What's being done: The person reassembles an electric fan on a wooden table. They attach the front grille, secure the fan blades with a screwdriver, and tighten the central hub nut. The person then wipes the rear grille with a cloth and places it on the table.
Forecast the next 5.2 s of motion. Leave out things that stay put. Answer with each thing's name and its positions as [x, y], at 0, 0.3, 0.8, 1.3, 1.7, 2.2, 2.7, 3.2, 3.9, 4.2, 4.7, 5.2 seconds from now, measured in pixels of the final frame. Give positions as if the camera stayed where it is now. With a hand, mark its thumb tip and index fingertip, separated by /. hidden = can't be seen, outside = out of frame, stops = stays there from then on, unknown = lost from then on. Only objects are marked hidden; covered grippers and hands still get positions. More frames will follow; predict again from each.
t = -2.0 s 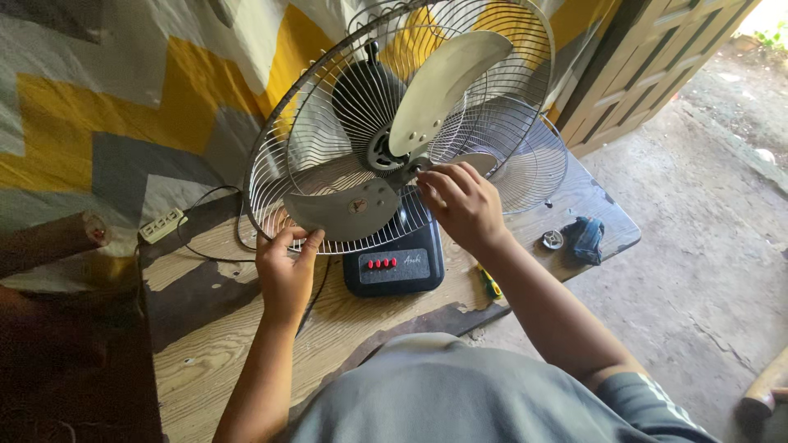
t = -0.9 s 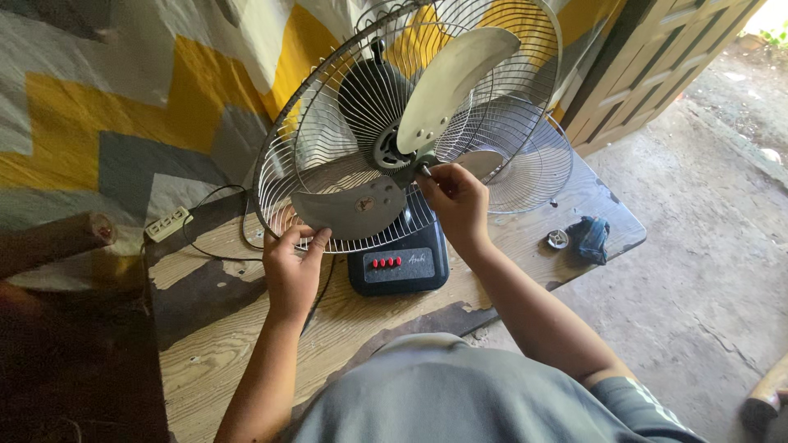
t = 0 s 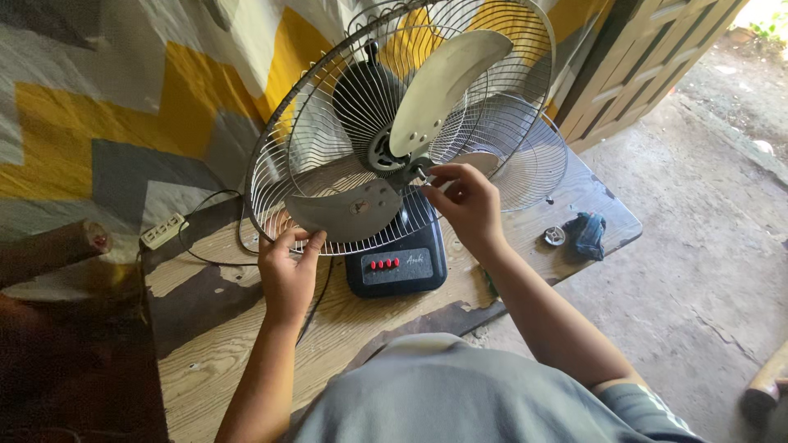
right hand: [428, 192]/[433, 176] [425, 183]/[426, 177] [471, 155]/[456, 171] [424, 183]/[427, 176] [446, 157]/[443, 159] [430, 183]/[428, 176] [425, 177]/[420, 179] [451, 172]/[443, 176] [433, 179]/[428, 183] [430, 178]/[433, 184] [474, 163]/[467, 176] [421, 182]/[426, 172]

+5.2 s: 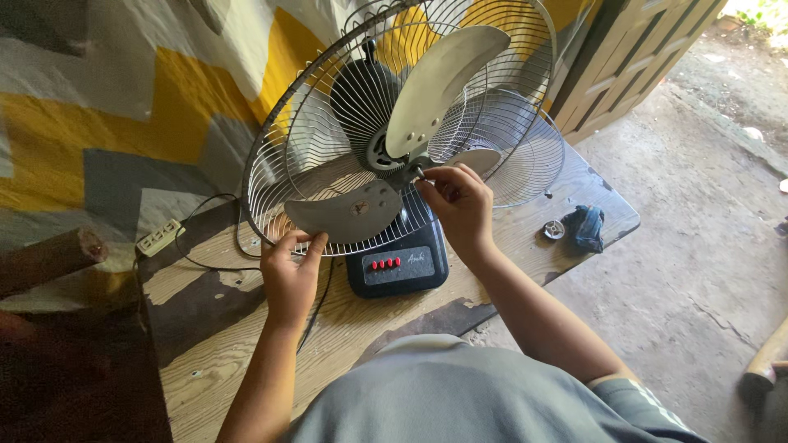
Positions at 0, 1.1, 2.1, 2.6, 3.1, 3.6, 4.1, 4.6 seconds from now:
grey three-blade fan propeller: [410, 162] [411, 168] [394, 170] [419, 170] stops
round black and cream hub nut: [554, 230] [554, 230] [547, 228] [542, 231] [497, 239] [496, 242] [494, 249] [490, 241]
left hand: [327, 235]/[315, 240] [330, 236]/[316, 240] [329, 249]/[320, 254] [370, 282]/[312, 280] [480, 243]/[482, 226] [478, 243]/[486, 226] [477, 247]/[484, 234] [469, 238]/[472, 230]
right hand: [419, 185]/[424, 176] [492, 162]/[480, 171] [535, 238]/[556, 213] [535, 237]/[546, 220] [504, 260]/[506, 220] [511, 264]/[513, 230] [509, 265]/[502, 233] [504, 269]/[494, 228]

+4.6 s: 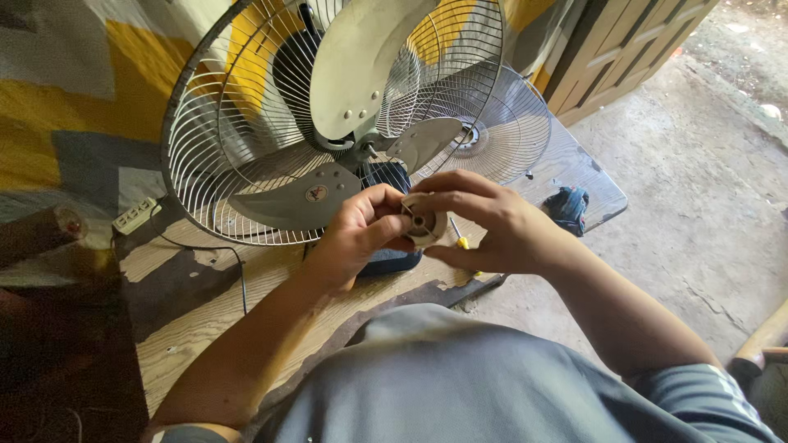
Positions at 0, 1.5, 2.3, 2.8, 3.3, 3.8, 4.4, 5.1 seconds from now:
electric table fan with wire rear grille: [345, 139] [345, 139] [345, 139] [345, 139] [345, 139] [338, 132] [332, 126] [323, 126]
round black and cream hub nut: [422, 221] [426, 234] [414, 208] [413, 194] [401, 179] [370, 159] stops
left hand: [402, 218]/[412, 209] [425, 273]/[405, 212] [405, 229]/[410, 209] [405, 244]/[420, 225] [173, 173]/[59, 85] [202, 122]/[202, 76] [208, 121]/[206, 82] [192, 154]/[121, 98]
right hand: [431, 251]/[415, 207] [442, 277]/[427, 196] [408, 244]/[412, 184] [405, 222]/[416, 164] [394, 202]/[412, 158] [368, 181]/[380, 143] [359, 176]/[388, 141] [364, 181]/[401, 143]

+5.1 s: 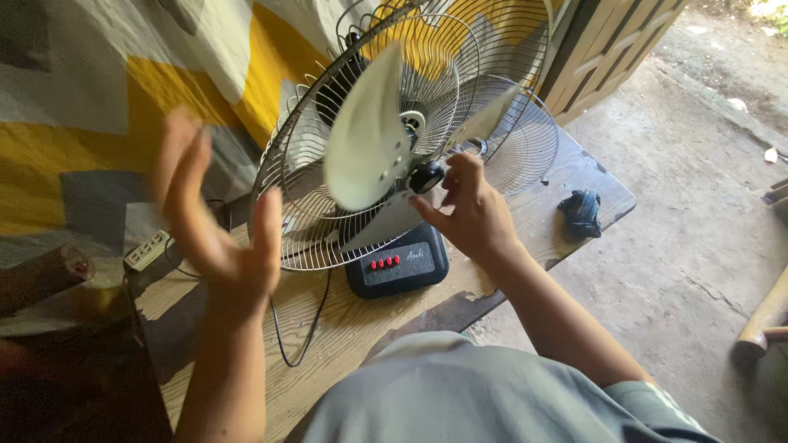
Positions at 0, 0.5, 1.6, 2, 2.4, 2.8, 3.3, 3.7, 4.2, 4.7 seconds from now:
electric table fan with wire rear grille: [384, 153] [384, 153] [384, 151] [387, 148] [386, 147] [390, 150] [400, 150] stops
left hand: [279, 190]/[217, 141] [381, 236]/[368, 200] [417, 202]/[410, 163] [427, 190]/[417, 158] [430, 189]/[420, 162] [431, 193]/[421, 160] [433, 196]/[420, 166] [432, 199]/[422, 164] [423, 207]/[401, 169] [383, 243]/[333, 186]
right hand: [418, 201]/[453, 163] [418, 198]/[444, 161] [418, 202]/[431, 162] [425, 183]/[414, 139] [426, 188]/[420, 154] [427, 189]/[423, 156] [430, 196]/[428, 163] [439, 193]/[426, 160] [435, 191]/[432, 134] [430, 232]/[460, 216]

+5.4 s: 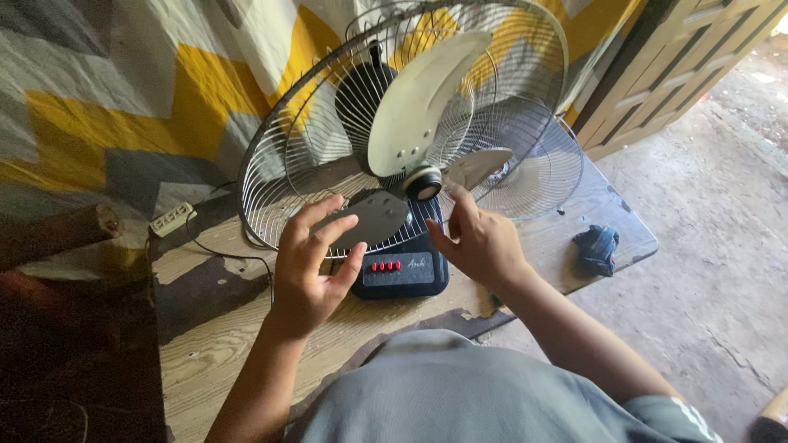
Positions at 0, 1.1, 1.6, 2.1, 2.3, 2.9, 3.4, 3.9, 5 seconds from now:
grey three-blade fan propeller: [412, 175] [415, 177] [422, 174] [424, 173] [423, 172] [422, 171] [423, 174] [430, 173] [384, 150]
round black and cream hub nut: [424, 185] [424, 191] [472, 195] [493, 203] [492, 207] [486, 198] [450, 194] [445, 190] [439, 186]
left hand: [363, 247]/[352, 220] [408, 218]/[404, 169] [419, 198]/[415, 170] [427, 190]/[426, 161] [428, 190]/[428, 153] [419, 196]/[425, 163] [416, 196]/[426, 154] [418, 207]/[415, 206] [193, 273]/[232, 260]
right hand: [430, 226]/[448, 191] [418, 212]/[426, 167] [490, 197]/[457, 179] [523, 201]/[463, 184] [522, 198]/[459, 188] [514, 189]/[457, 185] [459, 193]/[452, 175] [450, 193]/[452, 182] [429, 207]/[452, 171]

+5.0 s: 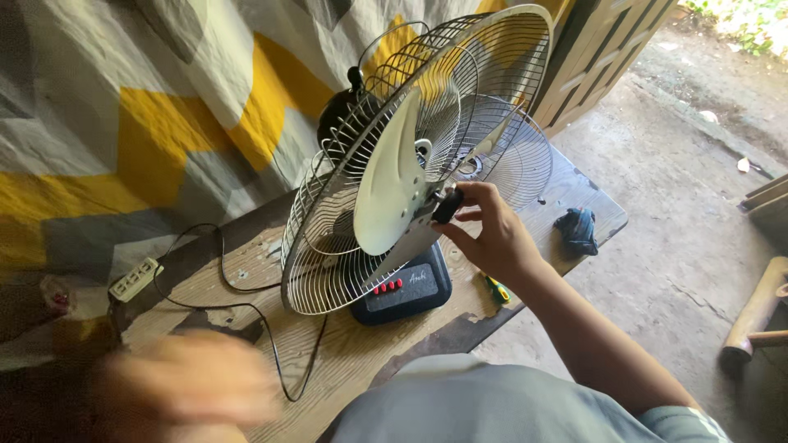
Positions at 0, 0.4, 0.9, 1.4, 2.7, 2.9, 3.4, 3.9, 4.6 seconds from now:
electric table fan with wire rear grille: [394, 170] [393, 172] [399, 165] [402, 162] [409, 159] stops
grey three-blade fan propeller: [428, 196] [428, 196] [428, 196] [428, 196] [487, 145] [489, 151] [499, 158] [479, 148] [479, 148]
round black and cream hub nut: [447, 203] [451, 199] [470, 169] [468, 160] [468, 157] [466, 156] [469, 148] stops
left hand: [222, 360]/[264, 335] [275, 130]/[275, 88] [351, 101]/[351, 82] [355, 115]/[340, 104] [358, 113]/[344, 104] stops
right hand: [439, 225]/[459, 187] [443, 221]/[461, 181] [465, 191]/[476, 149] [469, 181]/[466, 135] [482, 177]/[480, 130] [481, 178]/[478, 128] [493, 168]/[477, 128] [466, 204]/[452, 196] [470, 150]/[460, 129]

